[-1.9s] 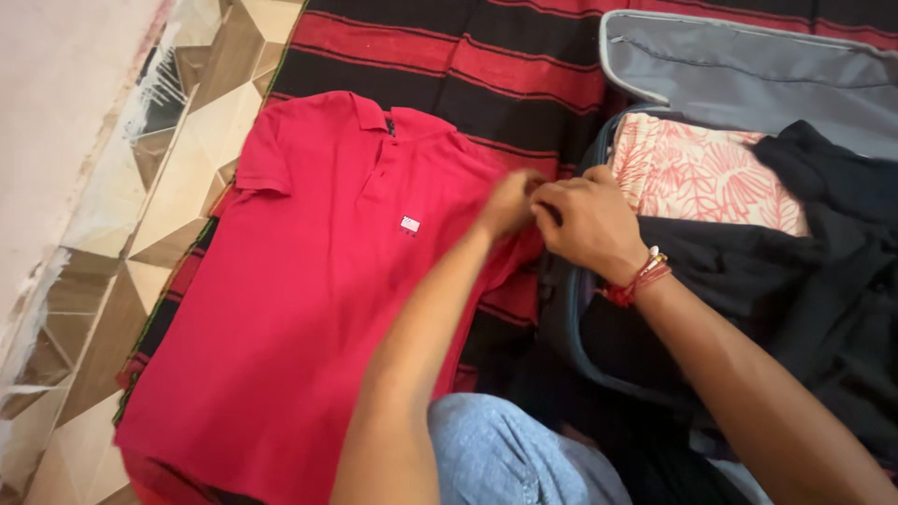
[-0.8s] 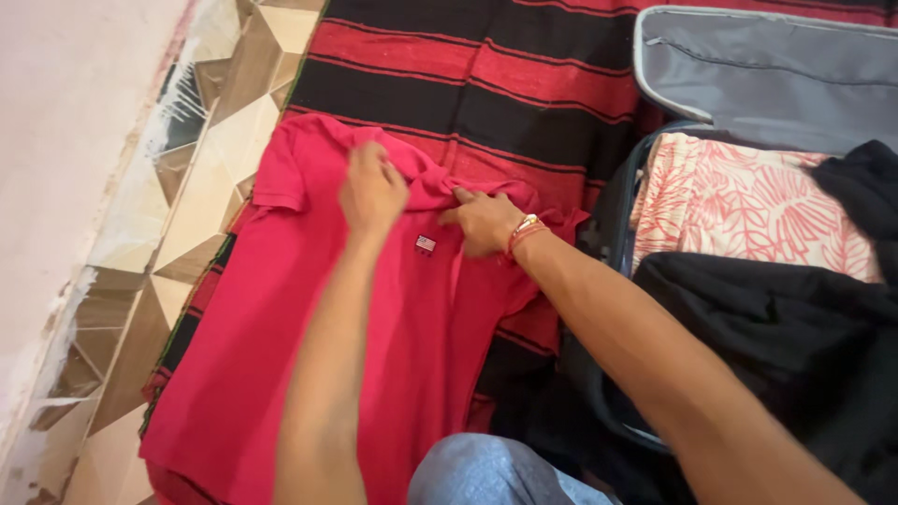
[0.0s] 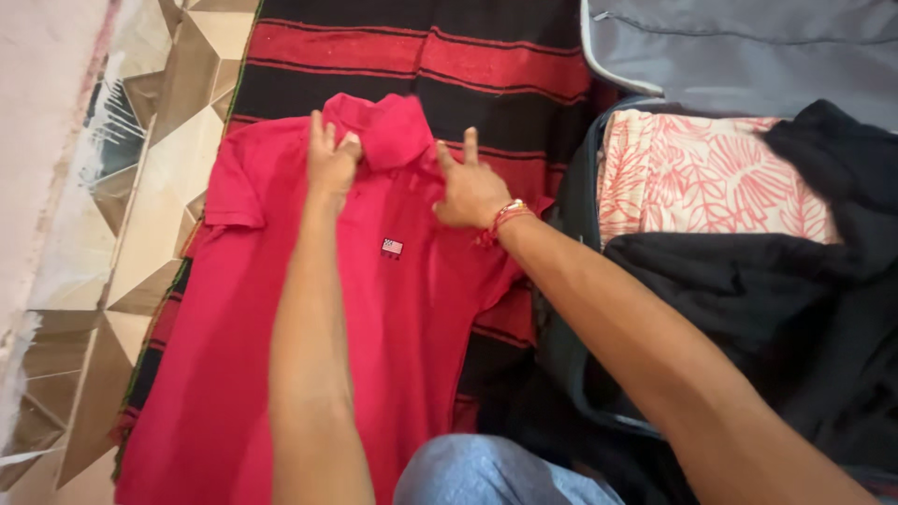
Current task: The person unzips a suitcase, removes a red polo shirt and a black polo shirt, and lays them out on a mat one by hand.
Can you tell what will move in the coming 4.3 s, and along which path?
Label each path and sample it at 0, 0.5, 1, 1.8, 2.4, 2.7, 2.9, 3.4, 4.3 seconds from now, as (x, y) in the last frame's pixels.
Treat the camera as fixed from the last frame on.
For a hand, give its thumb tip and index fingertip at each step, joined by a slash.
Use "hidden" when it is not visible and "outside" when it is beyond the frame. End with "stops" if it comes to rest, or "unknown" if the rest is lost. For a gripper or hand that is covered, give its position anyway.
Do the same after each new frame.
red polo shirt: (330, 316) (321, 332) stops
black polo shirt with chest logo: (870, 337) (870, 337) (870, 337) (870, 337) (863, 317) (895, 333) outside (779, 289) (881, 331)
left hand: (349, 138)/(314, 112) (443, 250)/(417, 211) (684, 343)/(663, 306) (825, 461)/(770, 443) (829, 459)/(769, 437) outside outside (885, 374)/outside outside
right hand: (437, 213)/(439, 149) (471, 284)/(463, 263) outside/(897, 392) outside outside outside outside outside outside

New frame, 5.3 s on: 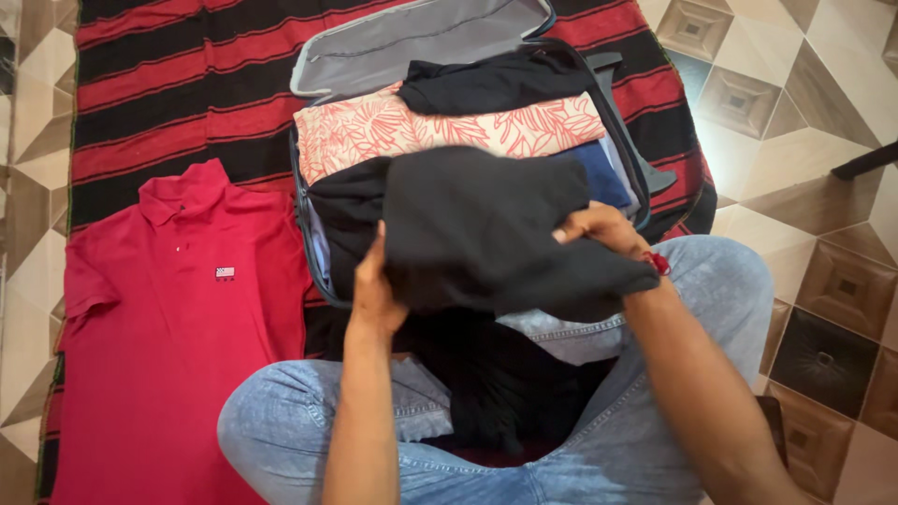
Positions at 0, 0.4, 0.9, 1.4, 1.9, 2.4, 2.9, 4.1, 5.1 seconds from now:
black polo shirt with chest logo: (494, 231) (477, 209) (469, 192) (444, 196) (416, 183) (414, 189) (410, 179) (442, 255) (454, 221)
left hand: (384, 231)/(406, 215) (397, 236)/(370, 216) (494, 268)/(461, 207) (378, 128)/(376, 95) (341, 152)/(295, 131) (337, 92)/(307, 58) (408, 246)/(373, 212) (382, 153)/(370, 137) (245, 215)/(235, 200)
right hand: (568, 233)/(551, 224) (581, 160)/(564, 150) (563, 184)/(554, 157) (547, 176)/(528, 150) (489, 216)/(515, 192) (486, 224)/(487, 221) (504, 251)/(492, 240) (454, 254)/(450, 251) (617, 2)/outside

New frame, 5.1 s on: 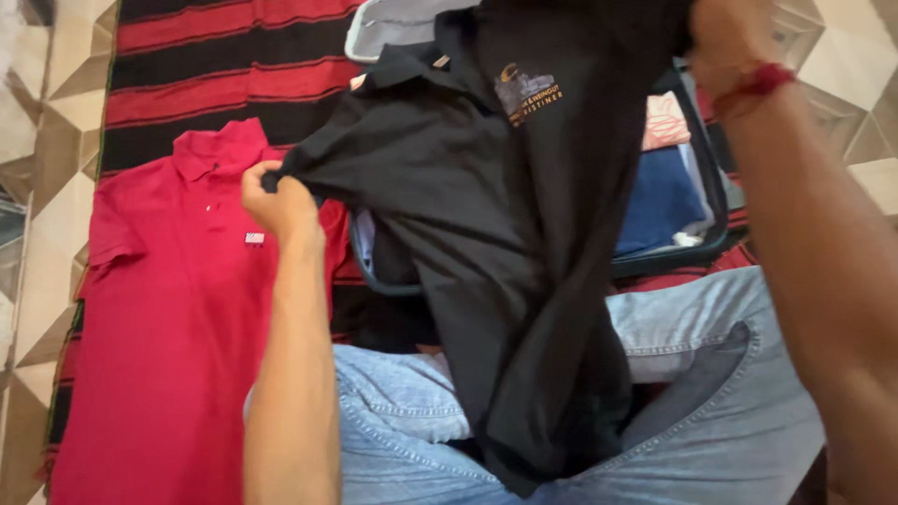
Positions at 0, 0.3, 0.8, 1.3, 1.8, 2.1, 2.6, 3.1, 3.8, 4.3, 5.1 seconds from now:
black polo shirt with chest logo: (505, 210) (516, 220) (515, 220) (511, 198) (510, 196) (501, 205) (510, 215) (532, 215) (537, 254) (537, 241) (534, 242)
left hand: (289, 183)/(280, 166) (260, 173)/(254, 155) (339, 110)/(328, 107) (298, 25)/(292, 14) (401, 107)/(367, 78) (407, 210)/(372, 157) (359, 252)/(362, 260) (433, 334)/(389, 304) (395, 426)/(381, 384) (443, 358)/(400, 345) (414, 348)/(416, 346)
right hand: outside (771, 83)/(776, 64) (685, 40)/(697, 14) (722, 1)/outside (639, 50)/(647, 22) (585, 163)/(586, 125) (642, 300)/(617, 291) (657, 374)/(655, 302) (735, 412)/(722, 385) (658, 332)/(659, 307) (667, 316)/(681, 318)

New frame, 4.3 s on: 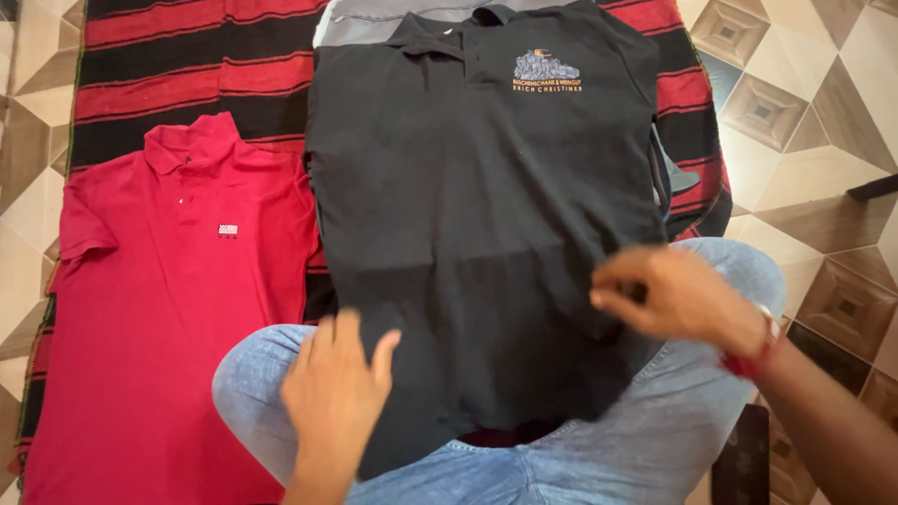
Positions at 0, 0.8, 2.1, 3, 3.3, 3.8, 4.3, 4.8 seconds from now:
left hand: (395, 336)/(354, 325) (371, 330)/(373, 328) (460, 70)/(458, 69) (460, 112)/(453, 72) (470, 124)/(459, 92) (488, 190)/(478, 145) (483, 183)/(475, 144) (467, 238)/(453, 211)
right hand: (594, 303)/(598, 281) (603, 288)/(616, 290) (519, 82)/(518, 87) (491, 107)/(466, 74) (492, 124)/(465, 74) (494, 127)/(478, 67) (492, 137)/(474, 85) (541, 270)/(520, 215)

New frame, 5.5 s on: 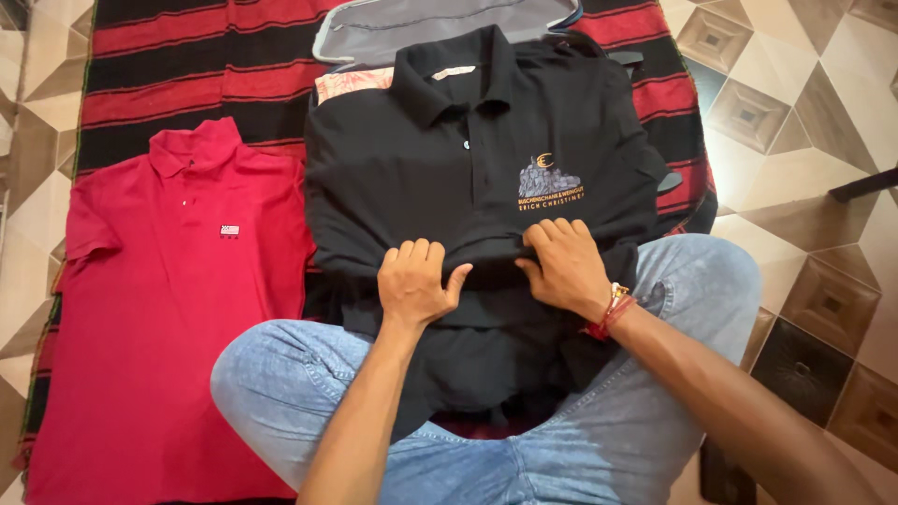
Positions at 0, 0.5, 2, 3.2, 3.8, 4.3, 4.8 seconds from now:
black polo shirt with chest logo: (480, 236) (478, 245) (483, 256) (476, 241) (470, 210) (478, 267) (472, 290)
left hand: (471, 264)/(436, 265) (471, 271)/(436, 274) (432, 371)/(420, 376) (330, 122)/(318, 116) (294, 45)/(269, 54) (365, 240)/(342, 222) (384, 286)/(351, 253)
right hand: (519, 263)/(529, 247) (515, 269)/(531, 252) (598, 324)/(593, 312) (576, 83)/(579, 45) outside (584, 184)/(598, 174) (566, 256)/(589, 223)

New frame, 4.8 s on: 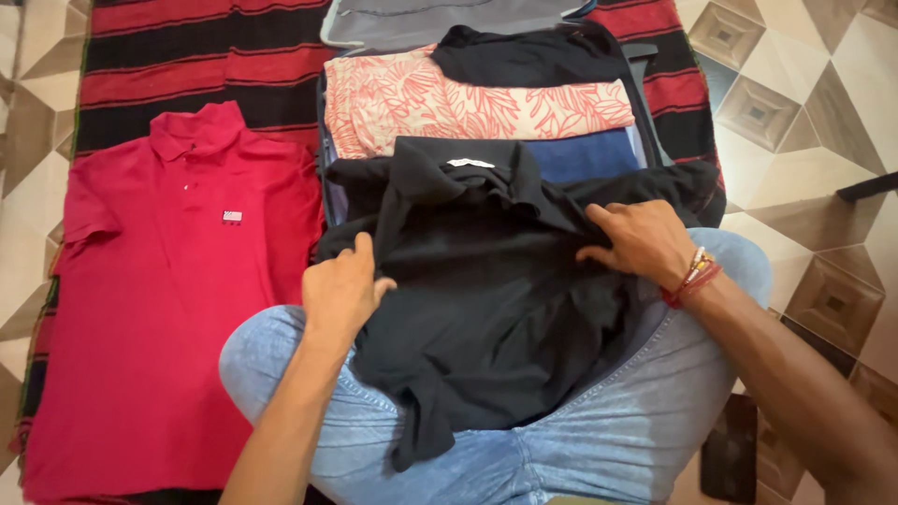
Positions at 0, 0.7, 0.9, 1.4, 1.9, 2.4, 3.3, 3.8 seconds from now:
black polo shirt with chest logo: (484, 288) (485, 258) (479, 278) (485, 306) (472, 232) (415, 238) outside (74, 395)
left hand: (394, 283)/(361, 249) (358, 187)/(341, 172) (387, 256)/(370, 234) (422, 333)/(408, 320) (404, 271)/(373, 230) (378, 283)/(368, 267) outside outside
right hand: (579, 254)/(603, 221) (595, 148)/(606, 147) (576, 227)/(589, 217) (558, 301)/(578, 272) (542, 250)/(560, 195) (449, 268)/(450, 249) outside (157, 251)/(159, 259)

